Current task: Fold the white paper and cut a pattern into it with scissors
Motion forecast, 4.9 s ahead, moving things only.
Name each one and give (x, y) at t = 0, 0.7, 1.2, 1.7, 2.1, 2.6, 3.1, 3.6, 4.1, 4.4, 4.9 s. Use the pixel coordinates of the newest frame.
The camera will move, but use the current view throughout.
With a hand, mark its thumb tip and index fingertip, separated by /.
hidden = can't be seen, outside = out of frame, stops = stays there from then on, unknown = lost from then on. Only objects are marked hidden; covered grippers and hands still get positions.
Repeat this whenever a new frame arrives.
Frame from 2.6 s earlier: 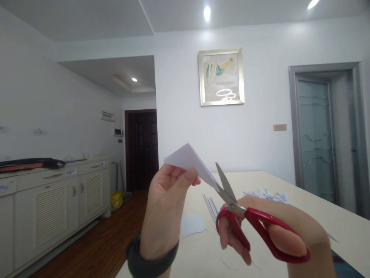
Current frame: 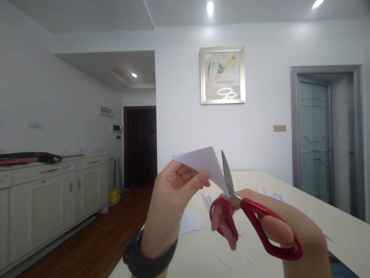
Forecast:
right hand: (282, 224)/(227, 242) (255, 220)/(228, 246) (226, 221)/(225, 240) (226, 223)/(224, 241) (226, 222)/(225, 245) (226, 224)/(228, 245) (226, 223)/(227, 247) (226, 223)/(231, 246) (228, 225)/(235, 251) (228, 225)/(236, 251) (259, 240)/(220, 243)

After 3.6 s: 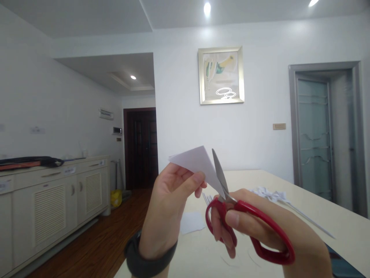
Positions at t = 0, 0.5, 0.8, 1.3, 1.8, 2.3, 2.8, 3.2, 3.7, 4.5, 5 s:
right hand: (222, 222)/(227, 245) (225, 224)/(231, 250) (224, 224)/(232, 249) (251, 238)/(216, 243) (232, 260)/(210, 233) (255, 235)/(215, 243) (260, 232)/(217, 242) (256, 228)/(226, 245) (260, 238)/(219, 242) (251, 230)/(232, 248) (261, 227)/(233, 249)

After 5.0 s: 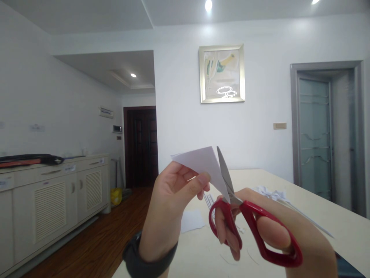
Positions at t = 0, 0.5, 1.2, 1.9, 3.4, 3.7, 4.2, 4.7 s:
folded white paper: (205, 163) (206, 163) (204, 162) (205, 164) (208, 170) stops
right hand: (267, 229)/(236, 250) (264, 227)/(237, 248) (245, 244)/(232, 246) (288, 248)/(217, 241) (261, 233)/(221, 252) (258, 236)/(223, 253) (256, 235)/(218, 244) (260, 239)/(217, 245)

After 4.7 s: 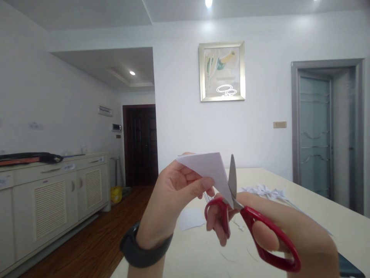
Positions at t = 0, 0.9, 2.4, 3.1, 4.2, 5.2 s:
left hand: (215, 179)/(210, 168) (197, 164)/(200, 161) (215, 176)/(204, 155) (214, 176)/(201, 163) (208, 175)/(195, 163) (214, 180)/(200, 167)
right hand: (266, 242)/(219, 246) (263, 238)/(222, 244) (272, 243)/(226, 251) (270, 246)/(228, 254) (286, 246)/(233, 253) (287, 252)/(233, 258)

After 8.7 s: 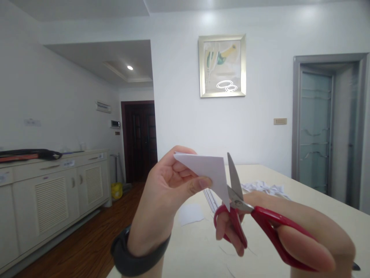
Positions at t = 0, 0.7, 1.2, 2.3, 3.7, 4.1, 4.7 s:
right hand: (282, 258)/(234, 250) (264, 263)/(236, 252) (285, 252)/(234, 252) (261, 254)/(235, 246) unknown

